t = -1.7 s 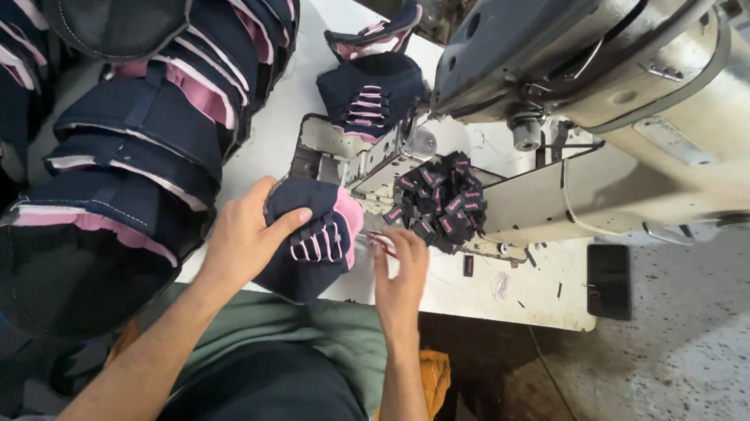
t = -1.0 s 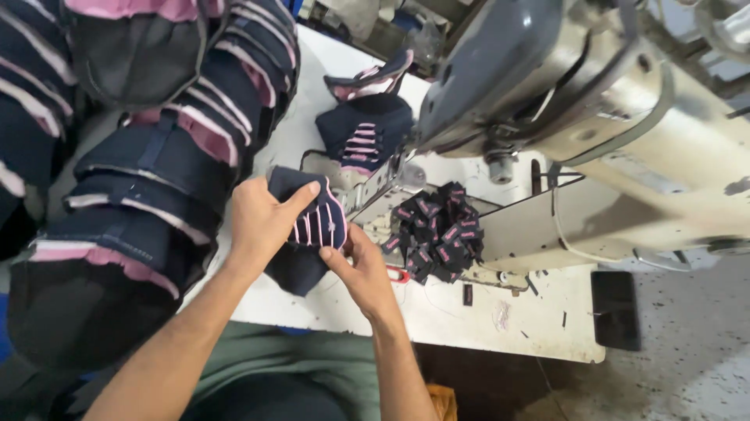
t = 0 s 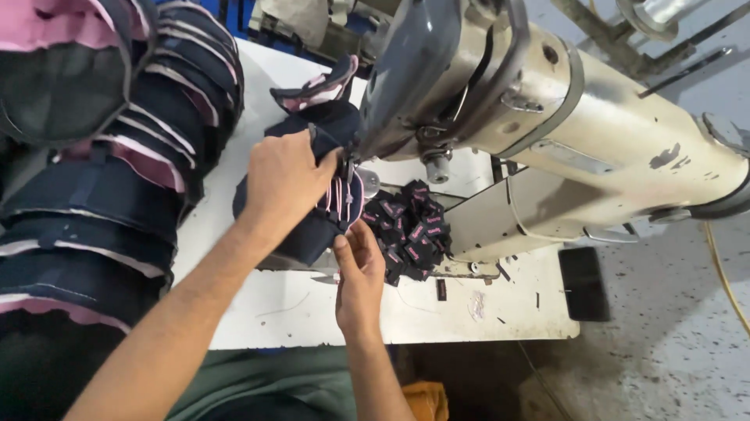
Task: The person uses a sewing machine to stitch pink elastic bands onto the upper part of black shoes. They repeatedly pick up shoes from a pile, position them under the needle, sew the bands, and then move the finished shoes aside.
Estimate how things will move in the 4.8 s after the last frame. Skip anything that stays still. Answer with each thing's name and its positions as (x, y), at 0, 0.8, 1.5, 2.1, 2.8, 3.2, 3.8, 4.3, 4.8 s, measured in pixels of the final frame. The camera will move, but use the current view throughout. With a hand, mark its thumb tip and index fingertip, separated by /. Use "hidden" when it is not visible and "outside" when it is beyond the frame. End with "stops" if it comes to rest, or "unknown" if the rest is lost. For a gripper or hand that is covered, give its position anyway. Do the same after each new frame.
navy shoe upper with pink elastic bands: (311, 216) (279, 206) stops
small black label with pink lettering: hidden hidden (412, 256) (410, 261) (402, 261) (391, 266) (355, 280) (340, 295) (352, 251)
left hand: (339, 151)/(316, 157) (276, 286)/(267, 271) outside outside outside outside (295, 325)/(288, 281) (306, 313)/(313, 290) (293, 279)/(291, 268)
right hand: (343, 240)/(346, 224) (404, 186)/(409, 184) (403, 261)/(416, 247) (401, 266)/(407, 253) (399, 267)/(401, 272) (398, 270)/(394, 268) (362, 286)/(362, 282) (345, 296)/(344, 292) (359, 257)/(361, 232)

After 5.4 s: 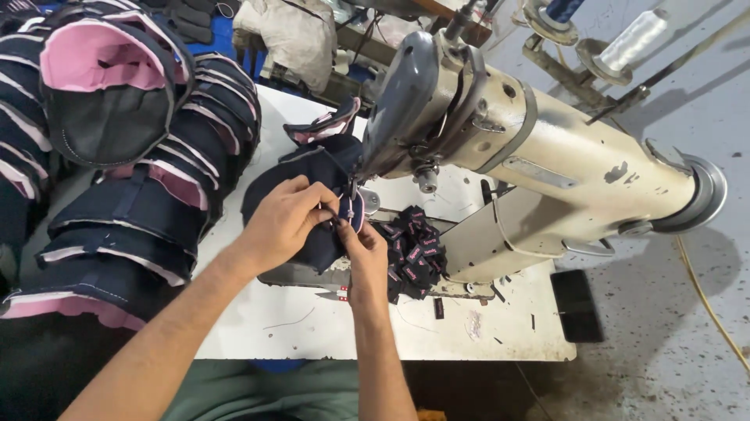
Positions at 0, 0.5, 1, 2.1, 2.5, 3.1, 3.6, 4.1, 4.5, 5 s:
navy shoe upper with pink elastic bands: (311, 216) (305, 207) (300, 207) (309, 207) (309, 213) (310, 217) (308, 212) (301, 214) (298, 209) (305, 225)
left hand: (330, 212)/(328, 206) (347, 207)/(338, 201) (345, 208)/(335, 203) (339, 203)/(318, 159) (338, 202)/(317, 162) (340, 209)/(327, 170) (343, 208)/(330, 184) (326, 205)/(321, 200) (326, 232)/(331, 223) (325, 236)/(328, 226)
right hand: (343, 222)/(338, 217) (341, 225)/(341, 224) (351, 226)/(341, 224) (348, 220)/(340, 232) (347, 219)/(340, 228) (348, 226)/(339, 236) (347, 228)/(337, 235) (344, 230)/(337, 237) (348, 227)/(341, 223) (351, 227)/(344, 228)

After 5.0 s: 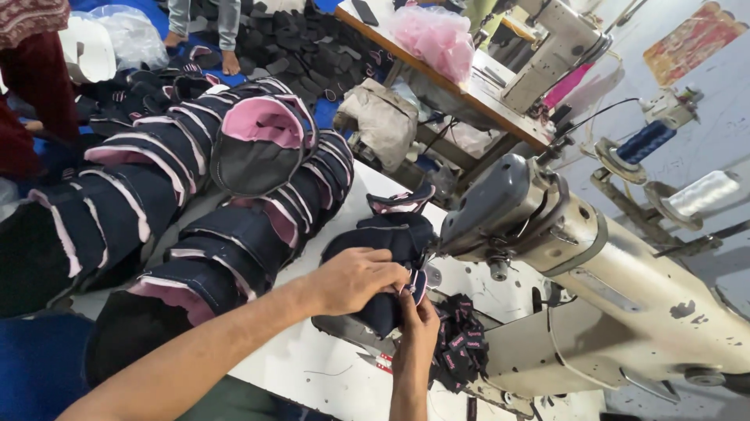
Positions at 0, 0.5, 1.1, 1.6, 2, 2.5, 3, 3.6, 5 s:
navy shoe upper with pink elastic bands: (373, 278) (371, 281) (370, 270) (373, 269) (371, 262) (370, 264) stops
small black label with pink lettering: hidden hidden hidden (405, 283) (394, 274) (371, 258) (381, 262) (394, 268) (399, 275)
left hand: (393, 292)/(398, 284) (381, 289)/(388, 284) (379, 286)/(388, 278) (392, 278)/(394, 275) (387, 269)/(390, 262) (365, 259)/(364, 258) (390, 284)/(391, 276) (392, 273)/(389, 268) (390, 280)/(390, 279)
right hand: (408, 291)/(400, 290) (411, 293)/(402, 292) (410, 293)/(401, 295) (396, 291)/(393, 284) (402, 298)/(397, 287) (391, 287)/(391, 278) (395, 294)/(396, 282) stops

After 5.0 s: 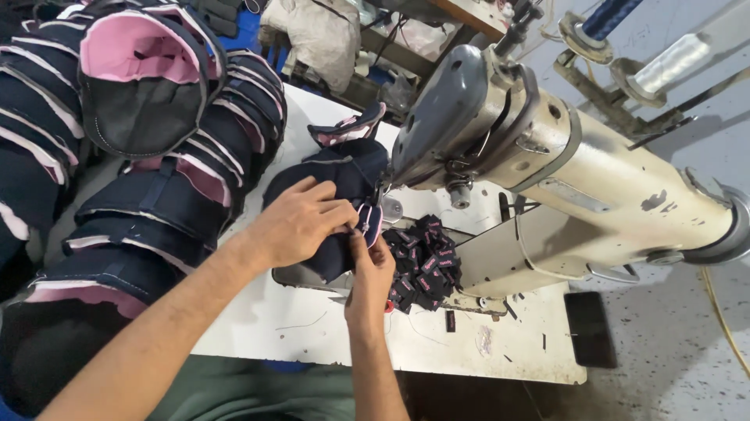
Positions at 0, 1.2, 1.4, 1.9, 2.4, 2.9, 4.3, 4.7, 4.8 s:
navy shoe upper with pink elastic bands: (325, 219) (320, 213) (319, 211) (320, 208) (318, 204) (315, 205) (337, 209) stops
small black label with pink lettering: (355, 222) (355, 218) (360, 216) (360, 219) (362, 218) (357, 218) (361, 210) stops
metal reverse-stitch lever: (613, 274) (613, 274) (613, 274) (613, 274) (613, 274) (613, 274) (613, 274) (595, 251) (598, 251)
left hand: (345, 229)/(346, 228) (344, 216)/(338, 208) (356, 218)/(348, 212) (357, 219)/(349, 216) (354, 218)/(348, 214) (354, 211)/(344, 215) (355, 206)/(341, 152) stops
right hand: (360, 233)/(355, 222) (352, 229)/(354, 218) (351, 229)/(351, 217) (354, 259)/(353, 230) (362, 229)/(350, 226) (360, 230)/(349, 224) (366, 225)/(355, 220) (556, 256)/(582, 245) (540, 261)/(570, 254)

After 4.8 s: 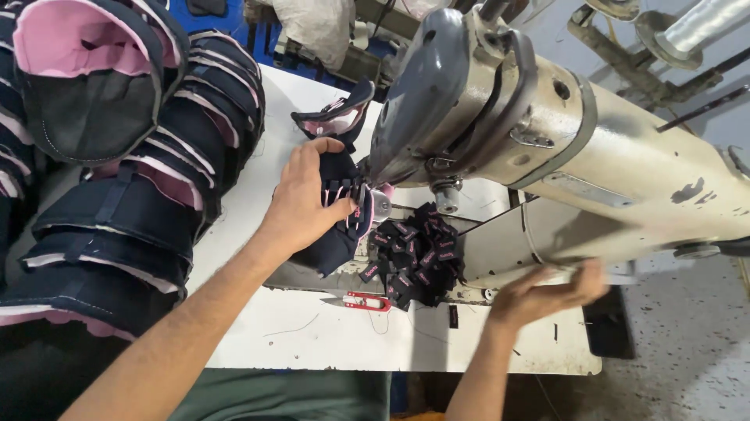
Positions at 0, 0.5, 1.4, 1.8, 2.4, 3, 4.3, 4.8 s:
navy shoe upper with pink elastic bands: (332, 208) (334, 211) (331, 197) (330, 193) (336, 193) (315, 199) (315, 199) (303, 192)
red thread snips: (360, 302) (360, 302) (360, 302) (360, 302) (360, 302) (391, 299) (330, 327) (330, 327)
small black label with pink lettering: (356, 209) (359, 214) (355, 194) hidden hidden hidden hidden hidden
metal reverse-stitch lever: (621, 276) (621, 276) (621, 276) (621, 276) (622, 271) (639, 279) stops
left hand: (350, 206)/(333, 146) (350, 208)/(333, 148) (350, 193)/(329, 139) (350, 187)/(326, 135) (348, 182)/(330, 130) (425, 116)/(439, 110) (335, 143)/(325, 113) (313, 260)/(316, 238)
right hand: (559, 267)/(594, 259) (391, 233)/(371, 253) (369, 214)/(369, 253) (391, 230)/(375, 239) (548, 279)/(608, 263) (379, 308)/(377, 298) (430, 306)/(420, 290) outside

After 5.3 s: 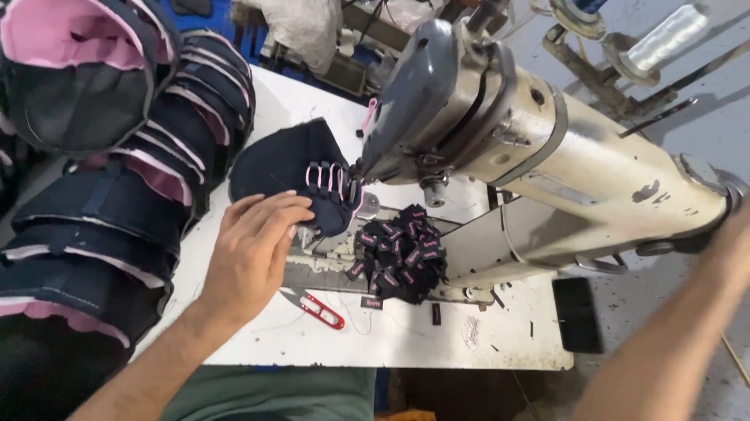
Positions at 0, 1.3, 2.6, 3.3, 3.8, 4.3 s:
navy shoe upper with pink elastic bands: (293, 181) (364, 245) (369, 239) (367, 242) (372, 242) (376, 230)
sewing machine handwheel: (721, 216) (715, 207) (704, 206) (704, 206) (704, 206) (725, 218)
left hand: (291, 227)/(304, 214) (333, 200)/(323, 202) (344, 208)/(335, 205) (340, 216)/(329, 220) (351, 222)/(331, 212) (352, 221)/(331, 213)
right hand: outside/(732, 197) (702, 245)/(691, 235) (368, 205)/(380, 180) (362, 209)/(363, 189) (362, 213)/(374, 182) unknown

